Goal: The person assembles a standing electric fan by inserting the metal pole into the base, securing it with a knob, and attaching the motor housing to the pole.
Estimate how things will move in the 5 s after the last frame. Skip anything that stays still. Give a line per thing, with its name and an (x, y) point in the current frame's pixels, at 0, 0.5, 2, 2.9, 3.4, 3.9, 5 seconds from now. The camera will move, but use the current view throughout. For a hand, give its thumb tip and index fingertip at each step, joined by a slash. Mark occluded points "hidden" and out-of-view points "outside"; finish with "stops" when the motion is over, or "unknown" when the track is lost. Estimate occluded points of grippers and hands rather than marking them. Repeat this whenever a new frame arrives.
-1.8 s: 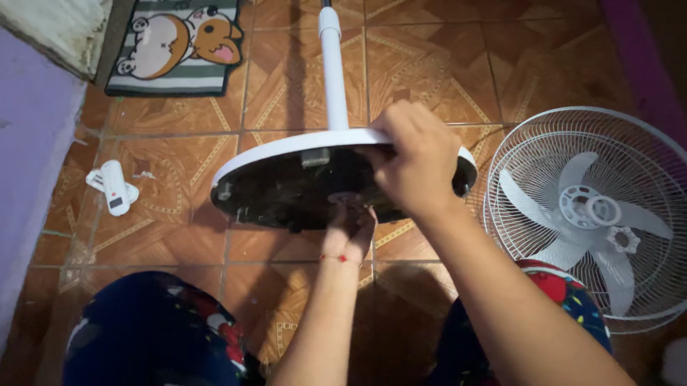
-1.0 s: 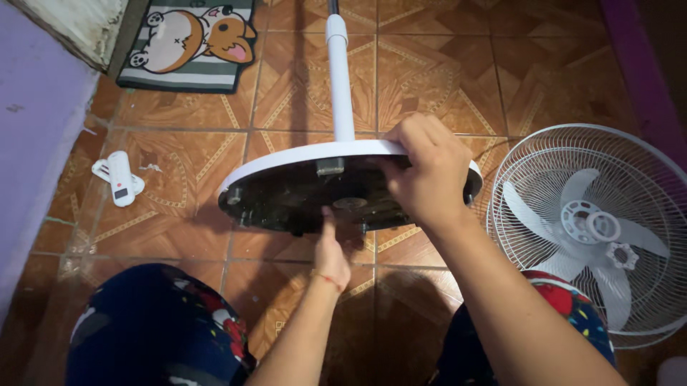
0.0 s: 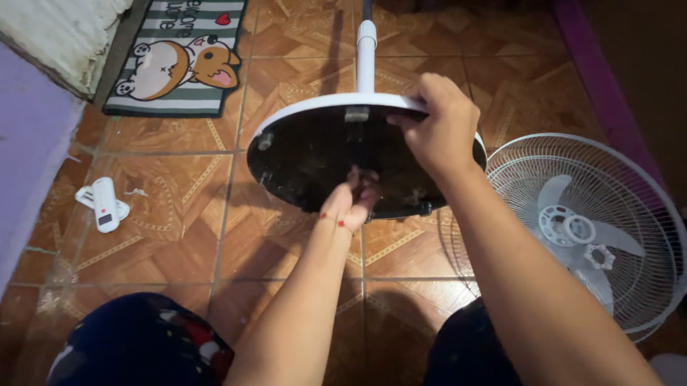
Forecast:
white fan stand (round base with pole): (365, 118) (348, 116) (352, 114) (343, 121) stops
left hand: (355, 167)/(363, 172) (378, 175)/(369, 178) (353, 175)/(351, 176) (335, 172)/(346, 177) (370, 175)/(364, 175) (380, 176)/(368, 177) (379, 176)/(369, 178)
right hand: (391, 117)/(416, 101) (375, 111)/(394, 95) (387, 114)/(407, 103) (381, 121)/(399, 114) (387, 118)/(401, 110) stops

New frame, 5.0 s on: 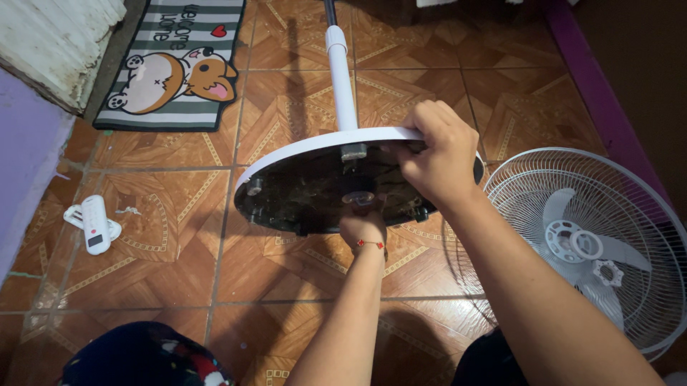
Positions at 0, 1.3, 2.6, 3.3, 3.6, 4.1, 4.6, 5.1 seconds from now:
left hand: (383, 196)/(372, 198) (380, 198)/(369, 197) (385, 201)/(373, 206) (374, 205)/(364, 200) (371, 214)/(361, 202) (361, 214)/(354, 204) (360, 218)/(361, 225) (361, 217)/(359, 219)

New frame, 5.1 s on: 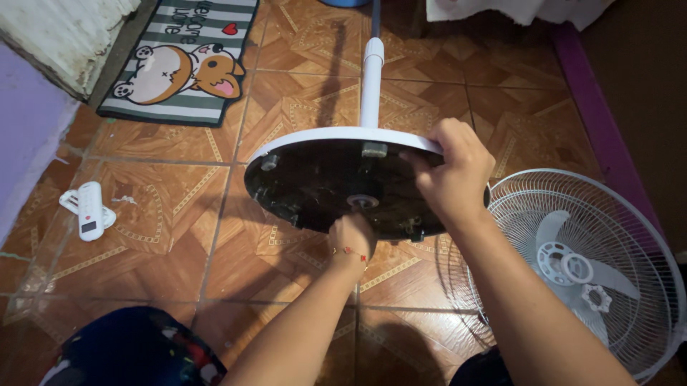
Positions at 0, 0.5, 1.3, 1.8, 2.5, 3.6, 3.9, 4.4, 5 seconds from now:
white fan stand (round base with pole): (367, 144) (367, 143) (362, 146) (358, 143) (357, 140) (367, 225) (368, 232) (380, 190) (379, 192)
left hand: (365, 221)/(361, 224) (363, 224)/(362, 228) (349, 206)/(374, 209) (356, 203)/(360, 201) (357, 201)/(365, 204) (381, 124)/(350, 120) (371, 130)/(347, 132) (376, 70)/(344, 66) (411, 112)/(383, 90)
right hand: (406, 152)/(434, 147) (406, 149)/(434, 145) (400, 150)/(427, 142) (400, 148)/(428, 138) (406, 144)/(430, 138) (451, 279)/(458, 277) (468, 311)/(469, 301) (498, 300)/(475, 274) outside

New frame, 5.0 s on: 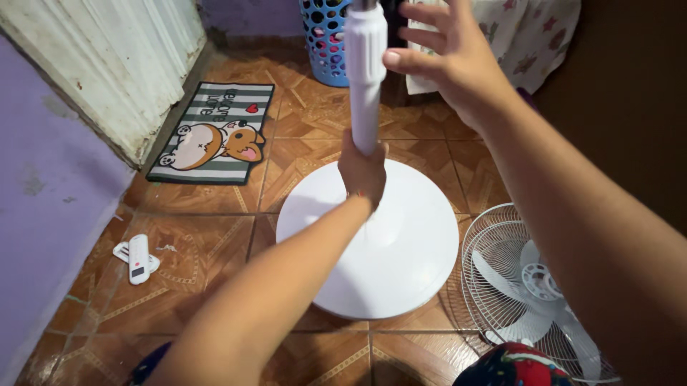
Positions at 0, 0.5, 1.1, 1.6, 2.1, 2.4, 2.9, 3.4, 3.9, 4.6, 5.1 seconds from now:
white fan stand (round base with pole): (366, 198) (361, 223) (355, 229) (356, 231) (359, 234) (361, 236) (358, 243) (359, 240) (359, 235) (363, 220) (354, 223)
left hand: (382, 144)/(364, 133) (379, 196)/(369, 185) (372, 209)/(364, 203) (372, 209)/(364, 204) (372, 208)/(364, 204) (381, 219)/(362, 209) (376, 204)/(363, 187) (374, 202)/(363, 186) (387, 178)/(361, 144) (383, 163)/(372, 154) (374, 143)/(363, 136)
right hand: (391, 60)/outside (369, 147)/(373, 95) (363, 169)/(367, 130) (359, 168)/(362, 130) (361, 167)/(364, 133) (364, 170)/(367, 135) (359, 174)/(364, 144) (358, 173)/(366, 142) (353, 133)/(367, 99) (346, 48)/(357, 56) (394, 80)/(408, 41)

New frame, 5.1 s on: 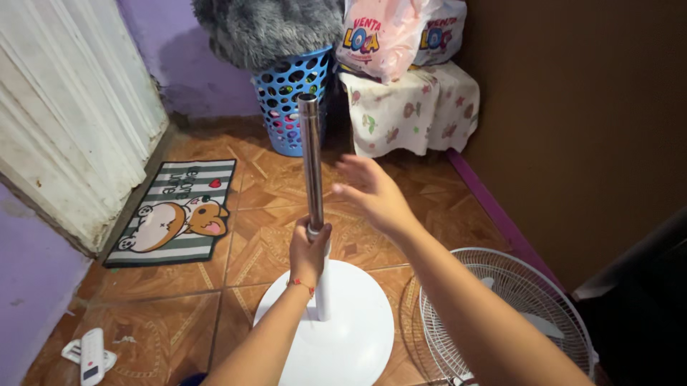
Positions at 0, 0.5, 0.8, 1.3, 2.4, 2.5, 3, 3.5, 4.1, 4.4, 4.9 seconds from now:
white fan stand (round base with pole): (323, 295) (335, 301) (337, 302) (338, 301) (320, 299) stops
left hand: (330, 229)/(320, 223) (350, 239)/(340, 243) (348, 232)/(338, 233) (344, 244)/(340, 244) (351, 214)/(311, 194) (382, 216)/(348, 191) (495, 232)/(482, 190) (658, 381)/(649, 334) outside outside outside
right hand: (337, 188)/(344, 158) (300, 143)/(313, 166) (305, 135)/(317, 161) (302, 159)/(309, 167) (326, 183)/(335, 156) (356, 180)/(361, 155) (549, 248)/(555, 228) outside outside outside outside

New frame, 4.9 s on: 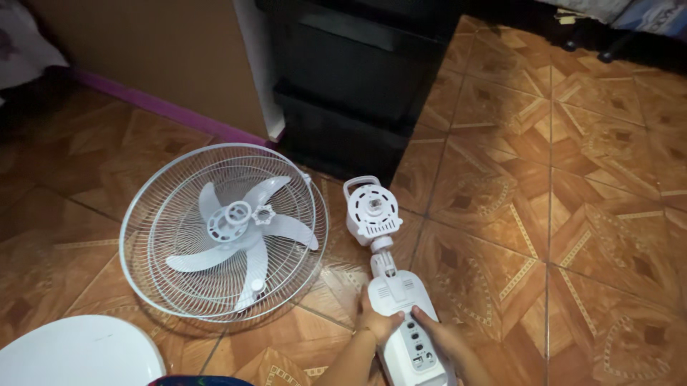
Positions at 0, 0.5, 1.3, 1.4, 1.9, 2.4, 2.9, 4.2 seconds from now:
white fan motor housing: (399, 306) (399, 305) (409, 314) (410, 307) (340, 296) (114, 327) hidden hidden
left hand: (401, 317)/(360, 288) (396, 323)/(362, 289) (405, 318)/(366, 279) (406, 315)/(364, 274) (350, 312)/(289, 270) (117, 361)/(49, 325) unknown
right hand: (418, 309)/(413, 318) (418, 308)/(414, 311) (429, 310)/(424, 311) (429, 304)/(426, 307) (371, 283)/(371, 280) (198, 293)/(215, 276) unknown

